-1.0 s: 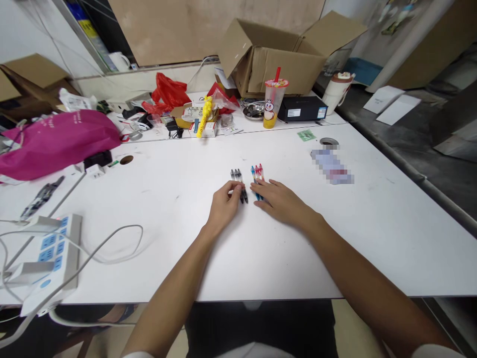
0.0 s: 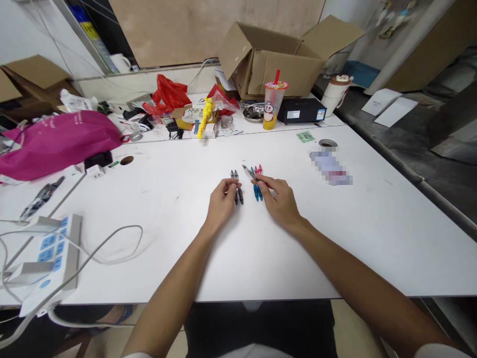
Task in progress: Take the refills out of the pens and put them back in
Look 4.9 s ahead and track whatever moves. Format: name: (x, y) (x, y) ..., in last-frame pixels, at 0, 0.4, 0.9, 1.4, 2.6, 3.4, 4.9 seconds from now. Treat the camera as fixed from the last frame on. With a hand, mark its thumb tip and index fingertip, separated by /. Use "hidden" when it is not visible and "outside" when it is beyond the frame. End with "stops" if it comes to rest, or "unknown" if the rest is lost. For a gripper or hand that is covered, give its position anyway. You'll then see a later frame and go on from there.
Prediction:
black gel pen: (254, 178) (239, 188) (234, 187) (235, 187) (232, 185) (221, 182) (221, 180)
left hand: (234, 185)/(239, 182) (225, 175)/(226, 175) (233, 176)/(232, 181) (231, 176)/(231, 183) (217, 175)/(226, 183) (211, 173)/(215, 181) (209, 172)/(215, 178)
right hand: (260, 185)/(252, 176) (258, 194)/(251, 197) (251, 193)/(253, 206) (251, 193)/(248, 193) (254, 189)/(254, 185) (262, 180)/(258, 182) (263, 179)/(264, 186)

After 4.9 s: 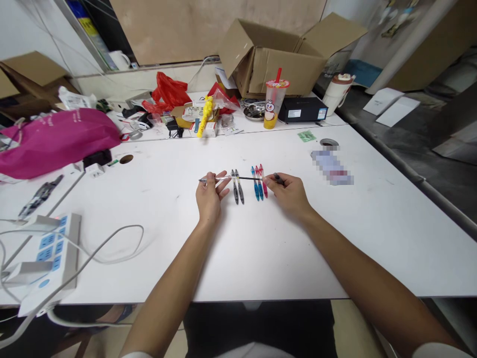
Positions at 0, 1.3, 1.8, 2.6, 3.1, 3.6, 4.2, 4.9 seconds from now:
black gel pen: (222, 179) (234, 184) (227, 182) (232, 183) (237, 186) stops
left hand: (210, 171)/(216, 177) (228, 173)/(230, 181) (218, 171)/(222, 179) (223, 173)/(225, 179) (236, 177)/(235, 182) stops
right hand: (264, 179)/(266, 185) (256, 187)/(255, 189) (262, 182)/(259, 182) (259, 189)/(253, 185) (254, 191)/(254, 191) (254, 194)/(254, 191) (252, 194)/(253, 199) (251, 194)/(248, 205)

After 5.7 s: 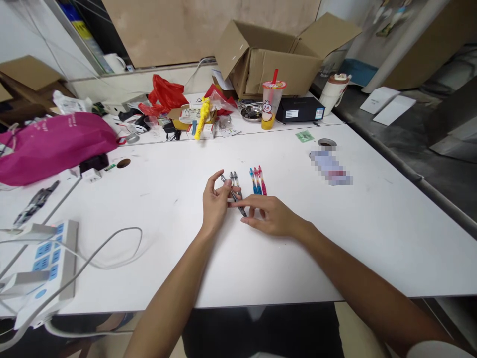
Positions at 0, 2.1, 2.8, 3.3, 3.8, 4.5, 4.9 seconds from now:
black gel pen: (233, 195) (249, 185) stops
right hand: (245, 219)/(234, 203) (244, 200)/(238, 196) (259, 190)/(253, 189) (251, 195)/(247, 203) (251, 194)/(250, 193) (251, 196)/(248, 186) (256, 193)/(252, 188)

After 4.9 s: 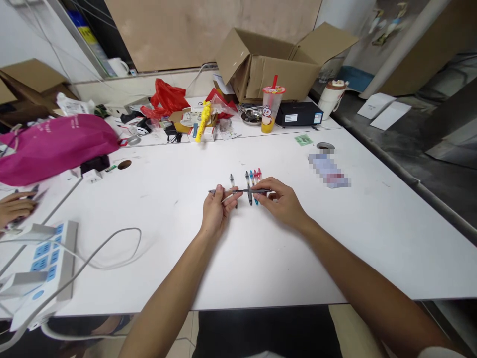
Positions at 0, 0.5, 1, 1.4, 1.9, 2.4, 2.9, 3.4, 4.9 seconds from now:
black gel pen: (236, 191) (222, 189) (229, 190) (217, 185) (220, 186) (226, 188) (233, 191) stops
left hand: (220, 184)/(226, 191) (213, 181)/(216, 188) (222, 182)/(222, 188) (208, 179)/(211, 185) (213, 180)/(215, 185) (220, 181)/(220, 187) (227, 183)/(226, 188) (232, 187)/(229, 187) (229, 187)/(227, 187)
right hand: (256, 194)/(251, 190) (267, 185)/(268, 182) (254, 192)/(255, 195) (261, 188)/(260, 189) (259, 189)/(258, 189) (260, 190)/(253, 190) (256, 198)/(248, 193) (252, 197)/(250, 196) (249, 197)/(250, 209)

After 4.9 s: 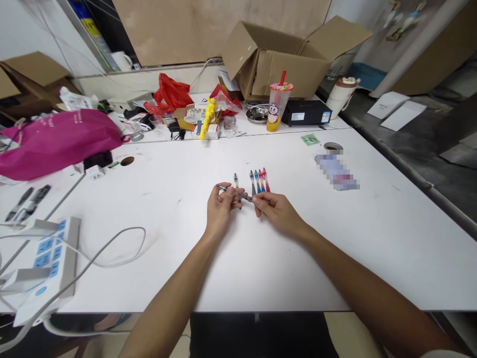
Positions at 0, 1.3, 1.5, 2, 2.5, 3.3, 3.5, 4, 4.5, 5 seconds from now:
black gel pen: (239, 194) (242, 195) (250, 190) stops
left hand: (234, 187)/(231, 186) (228, 186)/(224, 177) (238, 195)/(241, 189) (229, 194)/(226, 186) (237, 187)/(233, 186) (234, 182)/(230, 188) (234, 182)/(230, 188) (234, 183)/(232, 189) (221, 183)/(224, 189) (221, 181)/(221, 187)
right hand: (254, 198)/(255, 210) (248, 217)/(237, 206) (250, 208)/(242, 199) (249, 206)/(244, 201) (250, 202)/(247, 208) (256, 197)/(254, 196) (259, 193)/(257, 187) (256, 195)/(253, 189) (263, 191)/(261, 187) (264, 190)/(261, 188)

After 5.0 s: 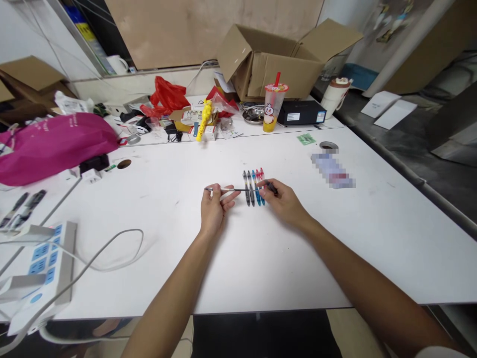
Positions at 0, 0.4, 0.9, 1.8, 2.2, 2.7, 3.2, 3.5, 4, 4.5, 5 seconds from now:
black gel pen: (227, 189) (228, 189) (222, 188) (231, 191) (238, 193) (240, 193) (240, 192) (240, 193) (240, 194) stops
left hand: (219, 182)/(220, 188) (219, 181)/(220, 188) (213, 181)/(216, 186) (224, 182)/(225, 187) (233, 186)/(232, 186) (235, 187)/(229, 189) (235, 187)/(229, 189) (235, 187)/(229, 190) (235, 188)/(230, 189) (234, 189)/(227, 185) (234, 190)/(221, 177)
right hand: (262, 190)/(259, 188) (259, 191)/(258, 193) (261, 189)/(261, 192) (257, 200)/(250, 194) (256, 201)/(250, 193) (255, 199)/(252, 193) (255, 199)/(250, 195) (256, 199)/(252, 184) (252, 201)/(251, 200) (249, 204)/(247, 209) (250, 203)/(248, 210)

